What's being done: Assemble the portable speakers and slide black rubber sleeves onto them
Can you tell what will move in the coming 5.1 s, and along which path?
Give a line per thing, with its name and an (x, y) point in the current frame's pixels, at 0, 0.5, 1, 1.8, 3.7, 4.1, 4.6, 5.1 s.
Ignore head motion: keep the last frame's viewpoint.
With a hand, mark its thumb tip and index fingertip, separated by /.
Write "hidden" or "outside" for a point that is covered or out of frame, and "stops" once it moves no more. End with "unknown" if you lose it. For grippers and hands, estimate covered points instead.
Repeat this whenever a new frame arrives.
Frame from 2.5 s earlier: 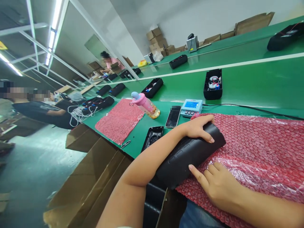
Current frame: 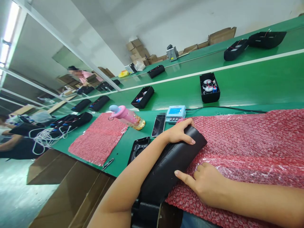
closed black portable speaker: (173, 165) (173, 165) (174, 164) (177, 174) hidden outside stops
black speaker base with two drivers: (143, 97) (143, 97) (143, 97) (143, 97) (152, 92) (154, 93) (151, 87) (196, 138)
black speaker base with two drivers: (209, 87) (209, 87) (209, 87) (209, 87) (209, 87) (237, 55) hidden outside
left hand: (195, 144)/(195, 131) (195, 143)/(194, 131) (193, 143)/(194, 130) (194, 147)/(195, 132) (151, 102)/(150, 97) (156, 102)/(154, 99) (155, 109)/(157, 100) (172, 161)/(187, 159)
right hand: (191, 186)/(176, 172) (190, 184)/(176, 172) (192, 180)/(177, 166) (196, 165)/(184, 161) unknown

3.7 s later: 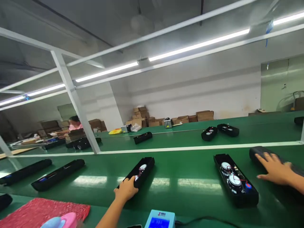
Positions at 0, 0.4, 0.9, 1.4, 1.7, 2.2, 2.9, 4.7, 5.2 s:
black speaker base with two drivers: (139, 173) (142, 176) (140, 190) outside outside outside outside outside outside
black speaker base with two drivers: (235, 179) (236, 181) hidden hidden hidden hidden hidden hidden outside
left hand: (133, 191)/(134, 180) (140, 194)/(138, 186) outside/(141, 221) unknown

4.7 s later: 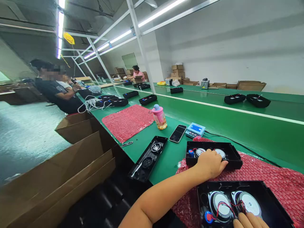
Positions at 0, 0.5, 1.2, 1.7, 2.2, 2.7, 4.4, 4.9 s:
black speaker base with two drivers: (214, 156) (212, 160) (212, 160) (212, 163) (214, 165) (216, 166) hidden hidden
black curved speaker cover: (149, 158) (153, 152) (204, 146) (211, 151) (212, 153) (213, 152) hidden hidden
left hand: (228, 164)/(219, 162) (154, 163)/(142, 151) (191, 149)/(196, 147) (194, 164)/(187, 141) (195, 163)/(186, 142) (197, 165)/(186, 142) (132, 176)/(131, 175) (138, 183)/(135, 182)

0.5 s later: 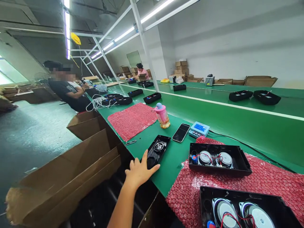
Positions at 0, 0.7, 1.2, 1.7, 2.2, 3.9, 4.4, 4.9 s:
black speaker base with two drivers: (219, 160) (219, 160) (217, 166) (219, 168) (221, 168) hidden hidden (208, 165)
black curved speaker cover: (156, 152) hidden (212, 154) (207, 154) (202, 154) hidden hidden (183, 146)
left hand: (157, 163)/(145, 150) (194, 151)/(199, 150) (198, 166)/(190, 141) (198, 165)/(189, 142) (201, 168)/(190, 142) (135, 175)/(135, 173) (142, 180)/(139, 179) (140, 183)/(137, 183)

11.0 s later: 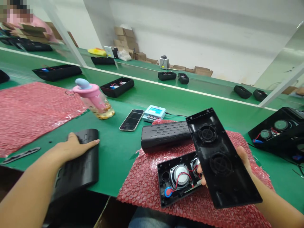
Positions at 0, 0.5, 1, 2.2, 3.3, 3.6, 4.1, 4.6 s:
black speaker base with two drivers: (167, 145) (167, 145) (167, 145) (167, 145) (167, 145) (167, 145) (179, 136) (177, 129)
black speaker base with two drivers: (183, 177) (183, 177) (183, 177) (194, 187) (190, 180) (189, 179) (195, 181) (185, 166)
black curved speaker cover: (167, 134) (167, 134) (167, 134) (167, 134) (167, 134) (167, 134) (179, 128) (178, 120)
black curved speaker cover: (219, 158) (211, 155) (199, 174) (193, 174) (192, 165) (192, 165) (196, 168) (186, 154)
right hand: (239, 146)/(202, 156) (244, 167)/(185, 163) (225, 135)/(217, 131) (199, 147)/(202, 154) (197, 192)/(182, 165) (193, 185)/(174, 162) (191, 189)/(178, 170) (187, 170)/(171, 151)

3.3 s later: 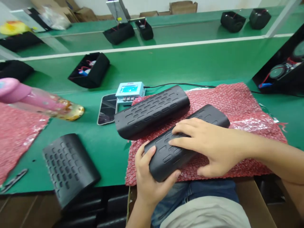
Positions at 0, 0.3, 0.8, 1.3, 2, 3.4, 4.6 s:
black speaker base with two drivers: (154, 123) (154, 123) (160, 114) (158, 105) (153, 103) stops
black speaker base with two drivers: (188, 155) (186, 154) (193, 154) (178, 143) (171, 134) (170, 136) (167, 137)
black curved speaker cover: (152, 110) (152, 110) (157, 105) (155, 94) (151, 94) stops
black curved speaker cover: (186, 141) (187, 139) (192, 141) (177, 130) (170, 123) (169, 124) (166, 126)
left hand: (176, 168)/(154, 149) (175, 170)/(153, 148) (147, 121)/(149, 111) (157, 115)/(146, 102) (151, 115)/(144, 97) (142, 107)/(143, 93) (142, 104)/(143, 91)
right hand: (196, 167)/(172, 147) (193, 158)/(164, 143) (191, 162)/(170, 151) (182, 147)/(158, 132) (174, 139)/(155, 99) (171, 140)/(152, 113) (168, 139)/(164, 125)

